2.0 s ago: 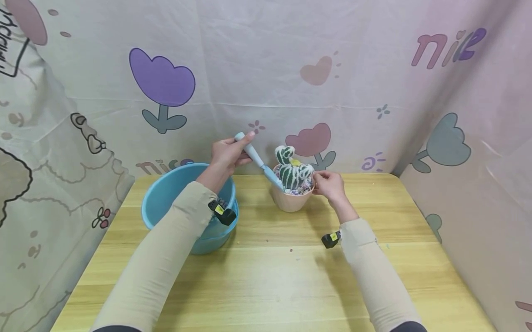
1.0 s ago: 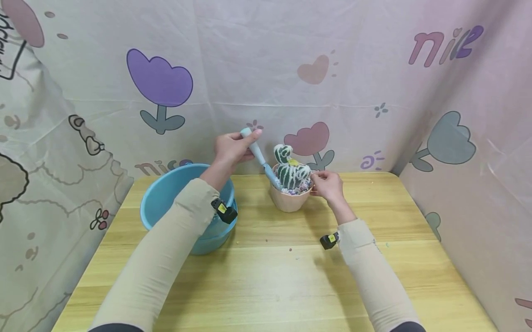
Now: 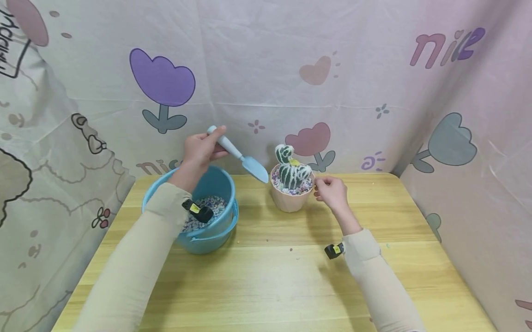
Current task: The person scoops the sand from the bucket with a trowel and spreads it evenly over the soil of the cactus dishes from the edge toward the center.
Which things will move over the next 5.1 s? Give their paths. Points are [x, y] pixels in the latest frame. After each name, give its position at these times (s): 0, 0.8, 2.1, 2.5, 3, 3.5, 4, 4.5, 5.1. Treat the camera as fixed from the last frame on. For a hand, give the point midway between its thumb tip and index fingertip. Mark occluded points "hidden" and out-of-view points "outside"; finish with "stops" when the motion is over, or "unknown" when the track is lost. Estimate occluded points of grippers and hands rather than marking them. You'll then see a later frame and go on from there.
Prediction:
light blue trowel: [239, 156] [188, 161] [177, 186] [183, 190] [186, 194] [190, 195] [194, 198] stops
left hand: [218, 132] [154, 134] [166, 166] [175, 173] [179, 179] [184, 179] stops
right hand: [313, 182] [257, 192] [223, 183] stops

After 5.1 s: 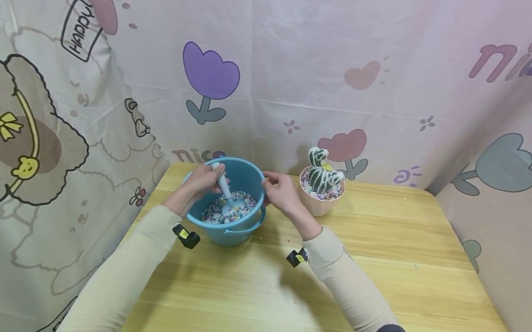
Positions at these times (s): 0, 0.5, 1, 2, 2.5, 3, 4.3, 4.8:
light blue trowel: [226, 192] [225, 189] [224, 179] [221, 174] [233, 165] [255, 163] [278, 163] [279, 161]
left hand: [218, 170] [212, 165] [204, 152] [195, 149] [205, 140] [226, 138] [251, 138] [253, 138]
right hand: [255, 178] [255, 178] [255, 178] [257, 178] [273, 180] [298, 186] [348, 179] [341, 180]

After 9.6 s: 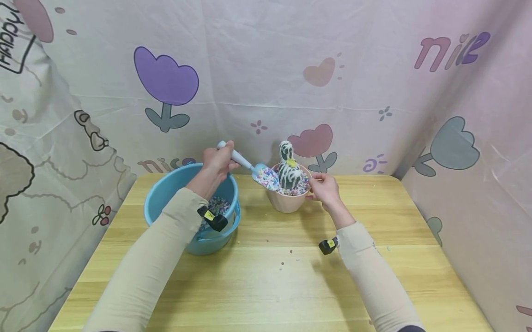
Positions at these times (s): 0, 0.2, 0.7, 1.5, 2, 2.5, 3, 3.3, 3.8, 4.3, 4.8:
right hand: [306, 179] [305, 179] [305, 180] [304, 181] [304, 180] [305, 179] [301, 169] [302, 169] [305, 173] stops

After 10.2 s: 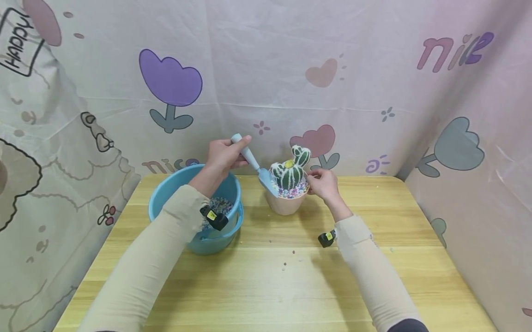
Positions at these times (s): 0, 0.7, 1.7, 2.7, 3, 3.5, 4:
light blue trowel: [257, 166] [260, 166] [247, 163] [200, 163] [194, 172] [198, 190] [198, 192]
left hand: [242, 141] [246, 138] [228, 137] [174, 137] [167, 146] [185, 168] [180, 172]

